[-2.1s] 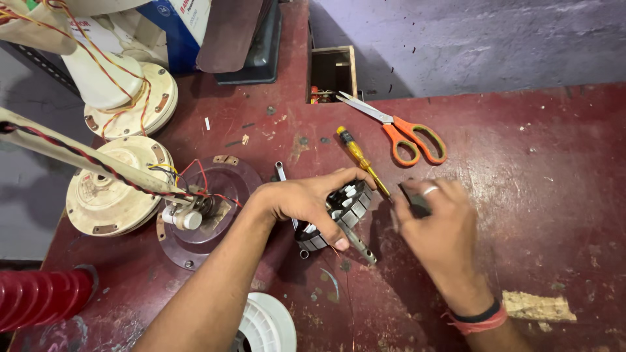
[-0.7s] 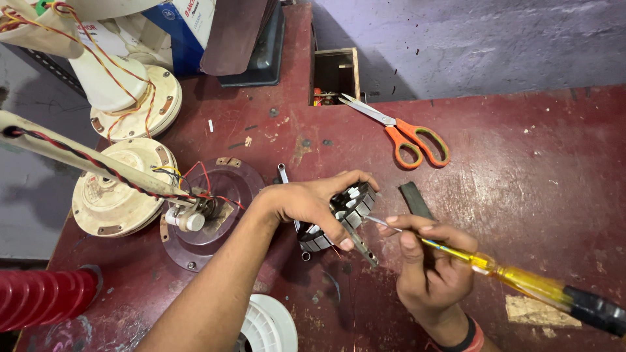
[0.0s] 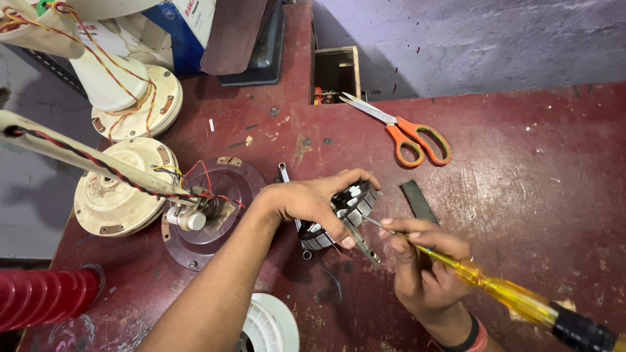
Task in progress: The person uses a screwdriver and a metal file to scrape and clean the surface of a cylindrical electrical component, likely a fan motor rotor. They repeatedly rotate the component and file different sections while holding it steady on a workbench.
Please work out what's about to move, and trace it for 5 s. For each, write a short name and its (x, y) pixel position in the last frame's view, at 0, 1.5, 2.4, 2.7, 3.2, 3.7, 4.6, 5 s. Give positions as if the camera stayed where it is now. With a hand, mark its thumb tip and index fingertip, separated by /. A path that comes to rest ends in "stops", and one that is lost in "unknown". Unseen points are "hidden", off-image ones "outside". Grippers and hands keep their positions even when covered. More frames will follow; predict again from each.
black and silver fan motor stator with shaft: (339, 216) (346, 213) (374, 200) (383, 180) (384, 187) (384, 185) stops
yellow-handled screwdriver: (494, 285) (547, 130) (533, 134) (538, 133) (532, 124) (503, 125) (551, 176) (539, 167)
left hand: (344, 247)/(377, 191) (370, 235)/(387, 176) (384, 209)/(364, 200) (384, 198)/(381, 173) (393, 208)/(385, 180) (388, 199)/(376, 184) (387, 204)/(405, 161) (385, 197)/(409, 156)
right hand: (398, 238)/(421, 233) (499, 160)/(487, 159) (488, 163)/(486, 164) (493, 160)/(486, 163) (487, 157)/(477, 162) (467, 158)/(465, 159) (446, 183)/(478, 167) (445, 169)/(469, 163)

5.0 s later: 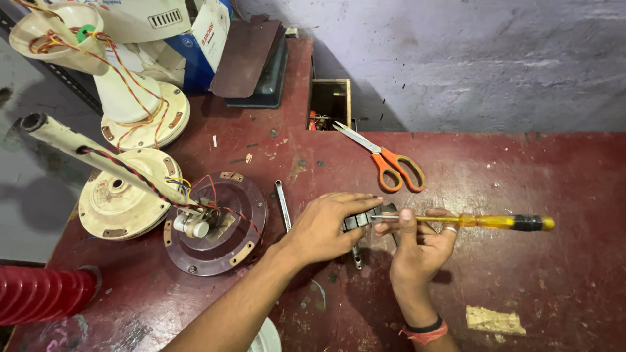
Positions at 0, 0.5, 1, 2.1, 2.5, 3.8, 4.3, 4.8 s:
yellow-handled screwdriver: (466, 221) (470, 224) (472, 176) (446, 196) stops
dark flat abrasive file strip: (393, 223) (393, 223) (393, 223) (397, 218) (364, 223) (376, 213) (371, 221) (394, 214)
left hand: (360, 231)/(380, 199) (363, 232)/(381, 199) (359, 232)/(381, 199) (352, 242)/(379, 203) (354, 234)/(378, 202) (335, 237)/(374, 193) (338, 234)/(375, 190) (342, 237)/(376, 191)
right hand: (408, 211)/(428, 206) (408, 216)/(427, 210) (455, 206)/(460, 195) (403, 225)/(408, 218) (383, 234)/(376, 226) (367, 214)/(380, 205) (363, 213)/(377, 208) (384, 202)/(388, 203)

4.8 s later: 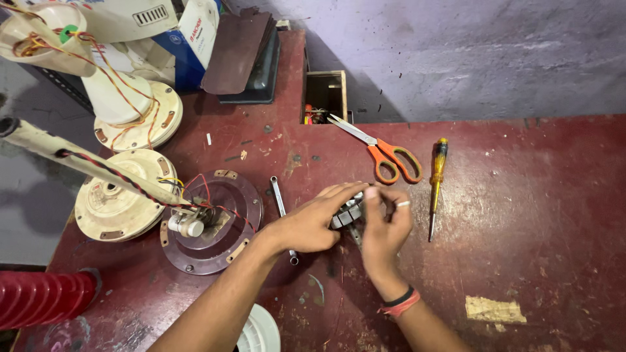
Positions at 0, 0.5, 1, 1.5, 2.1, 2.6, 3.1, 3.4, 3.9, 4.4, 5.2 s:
dark flat abrasive file strip: (383, 207) (363, 216) (388, 204) (356, 219) (387, 205) (361, 214) (392, 203) (384, 205) (372, 203) (385, 203) (365, 208)
right hand: (371, 196)/(375, 197) (359, 200)/(368, 198) (372, 191)/(371, 196) (347, 209)/(361, 203) (370, 193)/(373, 184) (351, 205)/(367, 188) (371, 192)/(373, 187) (366, 194)/(374, 183) (356, 201)/(372, 186) (367, 194)/(373, 189) (356, 202)/(370, 194)

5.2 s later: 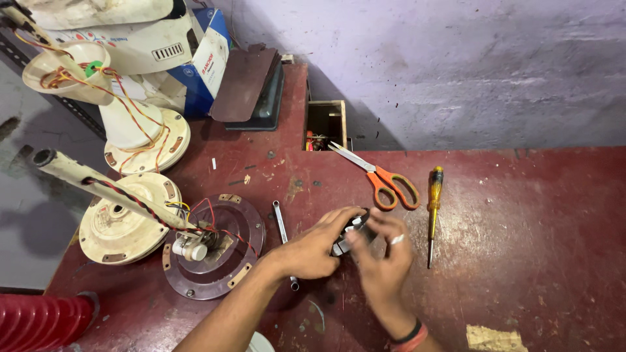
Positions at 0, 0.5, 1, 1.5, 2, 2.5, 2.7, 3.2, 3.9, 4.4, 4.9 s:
dark flat abrasive file strip: (366, 233) (386, 226) (355, 251) (385, 227) (356, 243) (369, 239) (387, 229) (355, 242) (375, 230) (354, 250) (360, 235)
left hand: (334, 256)/(363, 210) (337, 258)/(362, 211) (332, 257)/(364, 209) (335, 259)/(360, 210) (336, 258)/(364, 209) (338, 264)/(364, 213) (339, 269)/(361, 214) (346, 271)/(355, 218) (341, 276)/(349, 204) (335, 280)/(348, 199) (339, 277)/(353, 199)
right hand: (357, 227)/(370, 219) (365, 222)/(372, 217) (345, 240)/(361, 227) (362, 226)/(368, 219) (348, 237)/(360, 226) (358, 232)/(366, 223) (367, 224)/(370, 218) (354, 237)/(364, 229) (358, 228)/(359, 222) (346, 243)/(359, 229) (348, 237)/(356, 221)

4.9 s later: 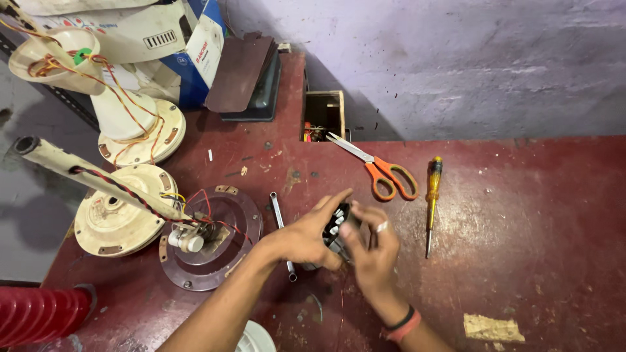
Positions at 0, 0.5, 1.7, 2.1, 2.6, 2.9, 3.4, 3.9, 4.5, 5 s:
black and silver fan motor stator with shaft: (335, 231) (339, 230) (348, 227) stops
dark flat abrasive file strip: (356, 225) (373, 222) (374, 214) (370, 217) (355, 235) (358, 232) (382, 227) (383, 227) (364, 223) (354, 235)
left hand: (335, 268)/(349, 189) (339, 263)/(351, 188) (350, 256)/(362, 199) (338, 250)/(360, 202) stops
right hand: (344, 228)/(352, 211) (355, 218)/(356, 208) (369, 211)/(372, 205) (366, 215)/(372, 212) (352, 226)/(366, 221) (351, 227)/(366, 218) (361, 220)/(371, 216) (362, 217)/(371, 215) (354, 224)/(364, 215) (348, 235)/(356, 230)

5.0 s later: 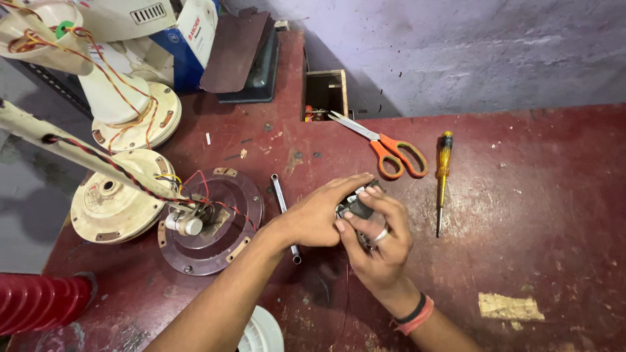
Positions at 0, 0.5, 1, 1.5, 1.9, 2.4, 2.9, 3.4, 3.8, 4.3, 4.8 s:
dark flat abrasive file strip: (361, 207) (394, 201) (372, 202) (367, 207) (362, 204) (380, 202) (394, 195) (358, 215) (394, 199) (360, 212) (395, 204)
left hand: (343, 226)/(370, 176) (344, 231)/(369, 177) (345, 234)/(370, 178) (346, 241)/(368, 178) stops
right hand: (355, 208)/(363, 202) (369, 194)/(378, 188) (362, 204)/(373, 197) (359, 204)/(373, 197) (356, 205)/(366, 203) (364, 198)/(377, 197) (369, 197)/(389, 186) (350, 208)/(372, 197) (369, 195)/(375, 194) (352, 208)/(365, 206) (370, 197)/(376, 200)

